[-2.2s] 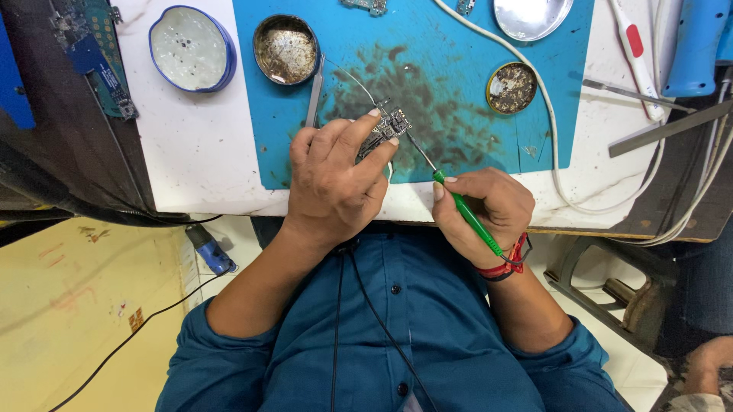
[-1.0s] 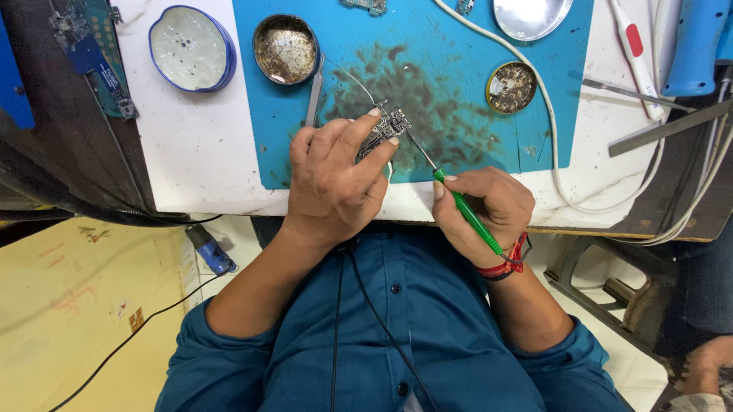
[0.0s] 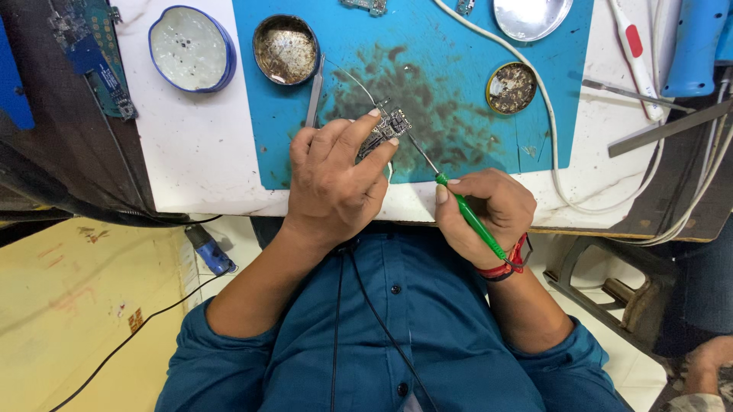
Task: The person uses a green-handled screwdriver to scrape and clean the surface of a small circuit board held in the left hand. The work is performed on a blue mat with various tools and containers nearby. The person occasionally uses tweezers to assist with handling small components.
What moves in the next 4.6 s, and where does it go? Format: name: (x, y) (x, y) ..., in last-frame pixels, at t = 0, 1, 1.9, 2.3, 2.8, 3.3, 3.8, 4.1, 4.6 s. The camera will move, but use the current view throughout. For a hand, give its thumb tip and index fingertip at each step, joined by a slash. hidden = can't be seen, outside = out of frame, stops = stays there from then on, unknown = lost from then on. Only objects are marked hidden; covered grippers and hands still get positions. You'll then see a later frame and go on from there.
green-handled screwdriver: (457, 198) (460, 196) (470, 189) (468, 186) (469, 187) (465, 188) stops
small circuit board: (383, 133) (387, 132) (399, 126) (400, 120) (403, 121) (400, 120) (396, 112) stops
left hand: (379, 169)/(391, 141) (376, 168)/(390, 137) (392, 155)/(386, 115) (390, 148)/(389, 112) (395, 149)/(394, 119) (396, 149)/(395, 124) (394, 148)/(396, 129) stops
right hand: (443, 185)/(455, 185) (447, 183)/(458, 183) (457, 175)/(467, 176) (457, 172)/(466, 171) (460, 170)/(469, 175) (454, 174)/(465, 179) (454, 170)/(464, 174) stops

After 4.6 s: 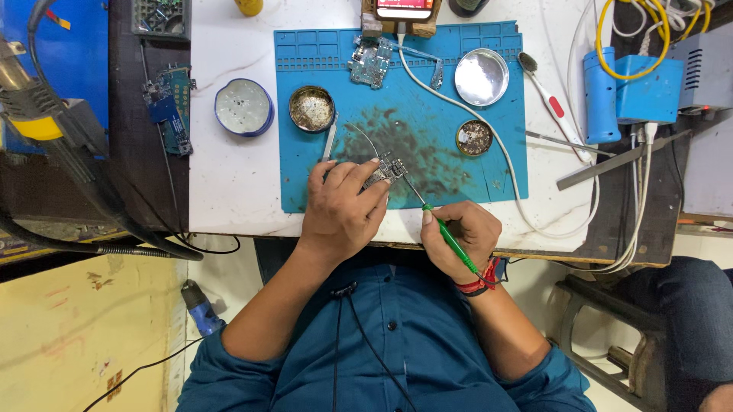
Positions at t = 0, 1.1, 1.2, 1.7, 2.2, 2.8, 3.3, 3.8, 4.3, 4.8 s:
left hand: (385, 196)/(386, 182) (385, 197)/(386, 181) (385, 196)/(386, 182) (385, 197)/(386, 182) (384, 197)/(385, 182) (383, 198)/(384, 184) (378, 195)/(386, 161) (374, 179)/(387, 154) (381, 199)/(386, 184) (385, 200)/(389, 183)

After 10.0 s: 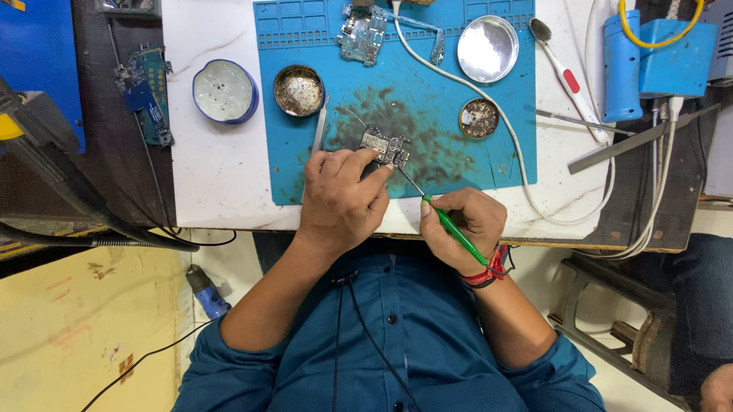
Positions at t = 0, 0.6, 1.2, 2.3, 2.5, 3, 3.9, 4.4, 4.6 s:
left hand: (382, 185)/(387, 168) (382, 185)/(388, 168) (383, 186)/(388, 168) (383, 186)/(389, 170) (383, 186)/(388, 169) (383, 181)/(386, 152) (384, 179)/(378, 147) (384, 181)/(378, 158) (384, 181)/(378, 158)

